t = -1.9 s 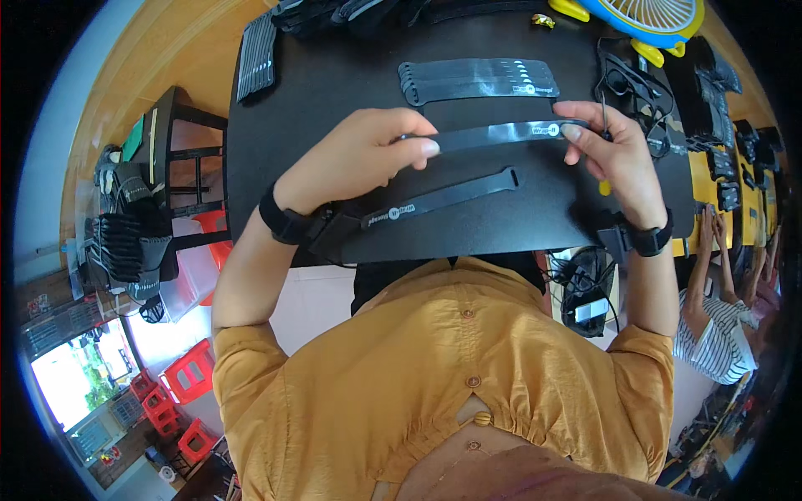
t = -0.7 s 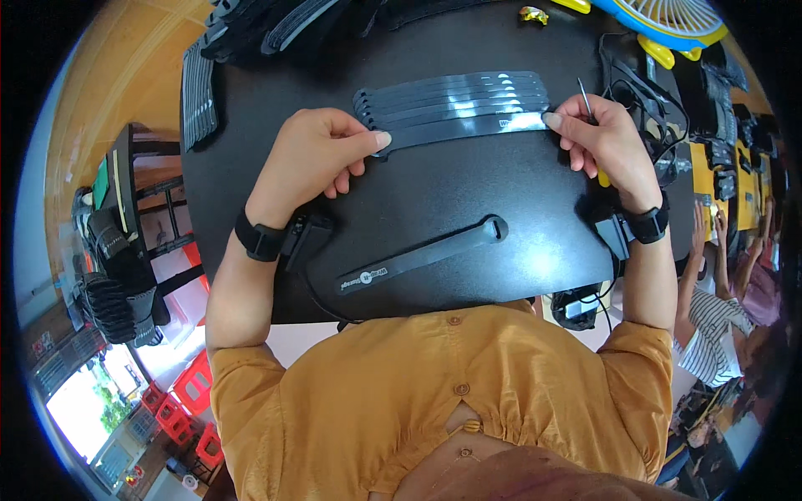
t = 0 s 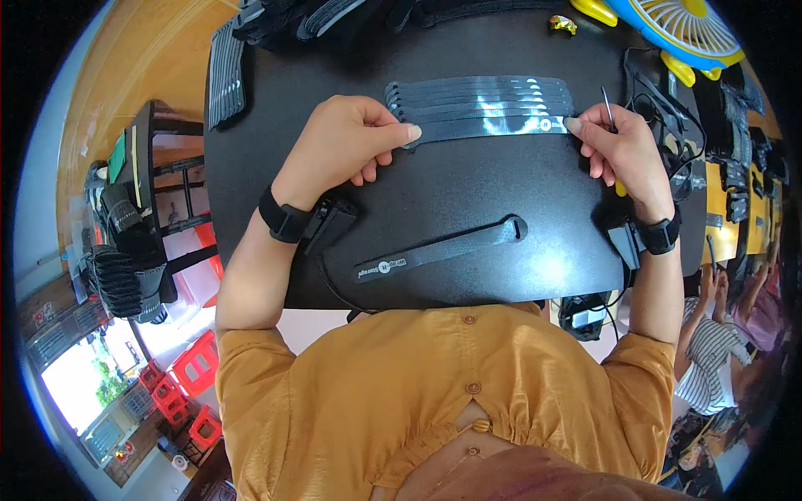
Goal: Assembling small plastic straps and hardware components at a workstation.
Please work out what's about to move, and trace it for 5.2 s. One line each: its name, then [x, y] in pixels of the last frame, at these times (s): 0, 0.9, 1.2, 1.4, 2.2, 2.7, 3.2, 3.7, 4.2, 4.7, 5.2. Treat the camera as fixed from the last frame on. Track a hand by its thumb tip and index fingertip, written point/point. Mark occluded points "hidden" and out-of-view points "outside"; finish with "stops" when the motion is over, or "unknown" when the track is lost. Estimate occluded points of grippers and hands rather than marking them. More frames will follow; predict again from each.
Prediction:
yellow-handled metal pick tool: [614, 142] [614, 143] [614, 143] [614, 140] [616, 137] [614, 138] [607, 134] [602, 131] [601, 132] [591, 150] [603, 142]
left hand: [413, 133]/[394, 141] [414, 126]/[390, 142] [409, 125]/[377, 149] [407, 111]/[376, 146] [395, 115]/[374, 110] [418, 176]/[441, 126] [417, 175]/[441, 126] unknown
right hand: [574, 123]/[577, 131] [573, 122]/[577, 131] [570, 122]/[578, 131] [572, 119]/[583, 122] [585, 102]/[580, 105] [575, 118]/[579, 121] [571, 126]/[576, 128] [570, 125]/[573, 124] [569, 123]/[575, 127] [553, 137]/[561, 140] [569, 132]/[572, 142]

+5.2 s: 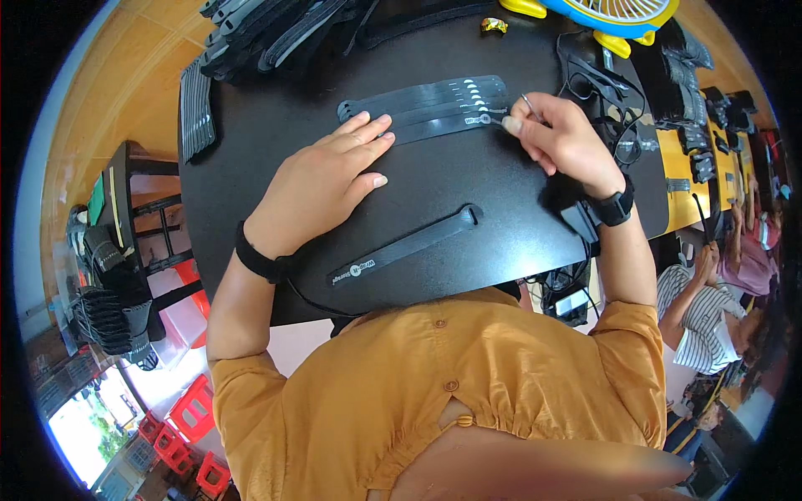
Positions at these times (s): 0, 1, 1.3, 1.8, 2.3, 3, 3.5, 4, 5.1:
black cable-tie strap with white logo: [407, 244] [407, 244] [407, 244] [407, 244] [415, 212] [419, 225] [317, 193] [319, 202] [318, 225]
yellow-handled metal pick tool: [545, 125] [544, 119] [549, 125] [568, 134] [477, 245] [463, 238] [418, 244] [413, 250] [417, 258]
left hand: [375, 176]/[391, 138] [372, 179]/[388, 140] [374, 178]/[387, 139] [385, 251]/[376, 223] [396, 241]/[379, 225] [411, 287]/[440, 262] [353, 213]/[380, 195] [355, 219]/[379, 199] [368, 222]/[387, 220]
right hand: [511, 122]/[517, 131] [514, 112]/[516, 120] [518, 109]/[520, 113] [535, 116]/[532, 119] [436, 252]/[433, 240] [425, 194]/[429, 214] [416, 247]/[415, 242] [411, 254]/[408, 246] [413, 246]/[394, 226]

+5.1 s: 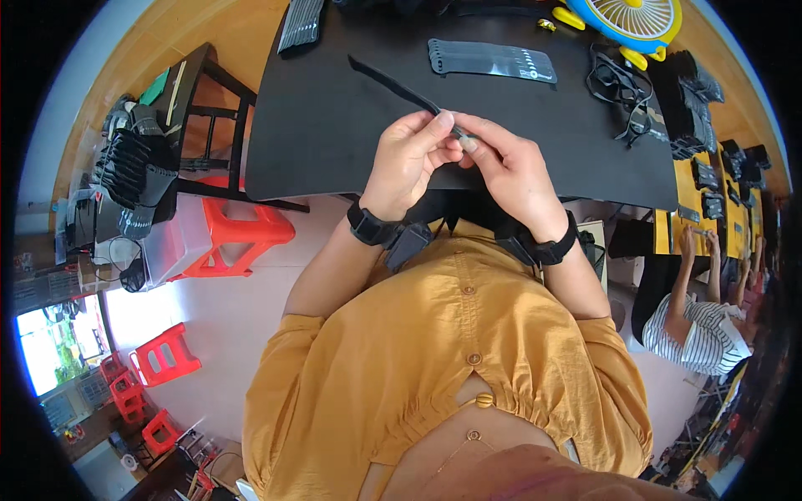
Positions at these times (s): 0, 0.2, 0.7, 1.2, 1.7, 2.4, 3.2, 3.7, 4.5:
black cable-tie strap with white logo: [405, 91] [402, 88] [428, 83] [452, 93] [447, 102] [421, 120] [397, 119] [410, 119] [401, 86]
yellow-handled metal pick tool: [474, 149] hidden hidden hidden [522, 159] [514, 173] [494, 178] [495, 165] [496, 162]
left hand: [440, 111]/[453, 118] [424, 95]/[447, 111] [466, 123]/[446, 131] [459, 121]/[459, 134] [460, 138]/[459, 149] [454, 153]/[446, 162] [449, 164]/[431, 168] [442, 162]/[430, 171] [457, 145]/[437, 148]
right hand: [472, 138]/[461, 116] [469, 131]/[454, 107] [477, 138]/[462, 116] [485, 142]/[477, 125] [480, 143]/[476, 130] [467, 158]/[461, 148] [465, 156]/[455, 147] [452, 158]/[444, 141] [458, 135]/[459, 130]

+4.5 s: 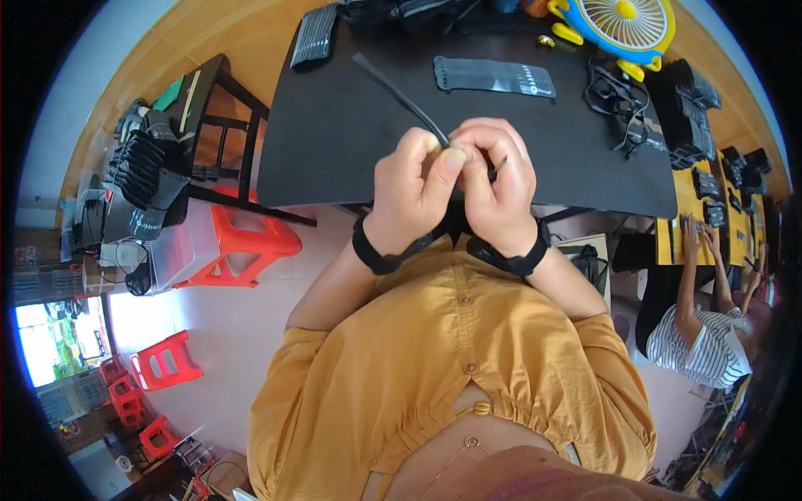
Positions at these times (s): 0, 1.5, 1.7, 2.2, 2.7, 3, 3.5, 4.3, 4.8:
black cable-tie strap with white logo: [406, 100] [440, 113] [471, 99] [497, 108] [528, 142] [483, 138] [494, 134] stops
black cable-tie strap with white logo: hidden hidden [490, 145] [540, 131] [576, 122] [690, 157] [546, 132] [498, 95] [496, 97]
yellow-handled metal pick tool: [495, 172] hidden hidden [528, 174] [590, 158] [694, 195] [596, 157] [589, 121] [585, 115]
left hand: [459, 156]/[440, 160] [459, 147]/[452, 160] [475, 165]/[461, 172] [480, 163]/[472, 177] [471, 176]/[455, 182] [439, 169]/[419, 172] [485, 123]/[483, 114] [449, 97]/[441, 103] [443, 98]/[426, 107]
right hand: [459, 146]/[460, 142] [475, 146]/[477, 141] [505, 130]/[506, 130] [483, 180]/[499, 123] [614, 115]/[605, 121] [716, 176]/[707, 177] [613, 119]/[594, 108] [562, 101]/[559, 107] [557, 108]/[561, 115]

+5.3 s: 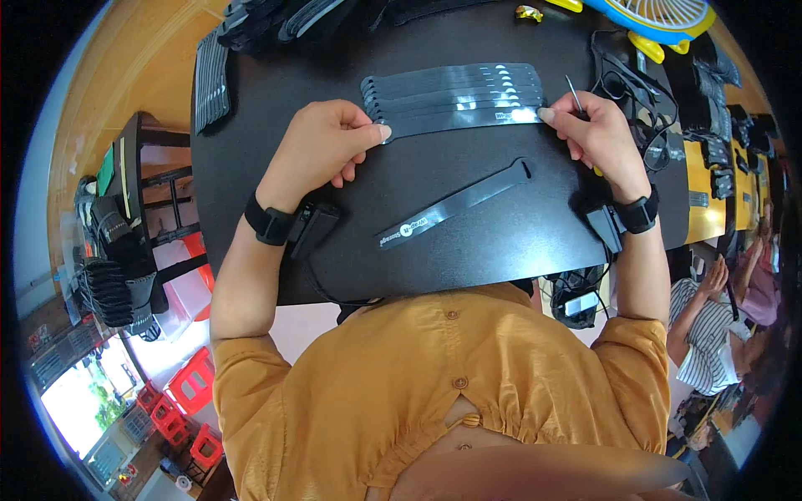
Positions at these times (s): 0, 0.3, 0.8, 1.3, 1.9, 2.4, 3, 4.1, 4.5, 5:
black cable-tie strap with white logo: [456, 203] [456, 203] [456, 203] [456, 203] [476, 221] [432, 251] [320, 214] [320, 253] [323, 262] [323, 289]
yellow-handled metal pick tool: [585, 124] [583, 123] [583, 122] [575, 142] [573, 205] [535, 224] [462, 253] [425, 282] [431, 293] [436, 300]
left hand: [386, 133]/[368, 142] [386, 131]/[366, 143] [382, 122]/[356, 143] [398, 173]/[378, 171] [433, 245]/[423, 233] [370, 260]/[374, 256] [366, 246]/[392, 231] [358, 251]/[391, 230] [356, 258]/[395, 234] [372, 281]/[400, 259]
right hand: [546, 114]/[552, 122] [544, 111]/[551, 119] [552, 109]/[554, 101] [551, 143]/[548, 137] [536, 189]/[544, 145] [495, 216]/[493, 207] [425, 263]/[425, 243] [416, 287]/[413, 279] [422, 297]/[421, 287] [432, 305]/[425, 299]

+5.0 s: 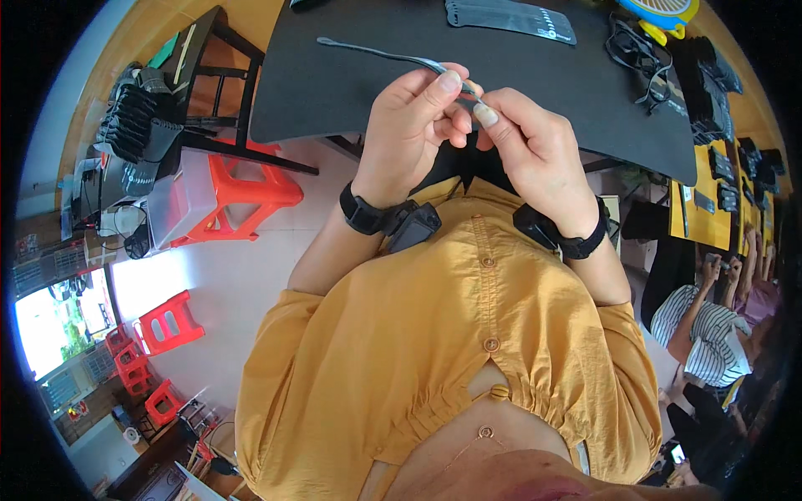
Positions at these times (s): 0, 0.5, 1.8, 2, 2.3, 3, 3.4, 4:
black cable-tie strap with white logo: [403, 58] [391, 69] [389, 50] [385, 45] [383, 55] [363, 67] stops
yellow-handled metal pick tool: [493, 116] [484, 136] [489, 112] [490, 120] [493, 134] [484, 138] [480, 138] hidden
left hand: [443, 74]/[466, 72] [437, 88]/[460, 95] [443, 65]/[461, 78] [447, 68]/[463, 80] [446, 76]/[461, 84] [431, 77]/[449, 81] [423, 73]/[444, 89] [422, 84]/[439, 84]
right hand: [488, 121]/[481, 117] [482, 136]/[477, 131] [482, 109]/[473, 112] [480, 104]/[469, 119] [476, 104]/[464, 124] [469, 101]/[453, 127] [462, 103]/[448, 127] unknown

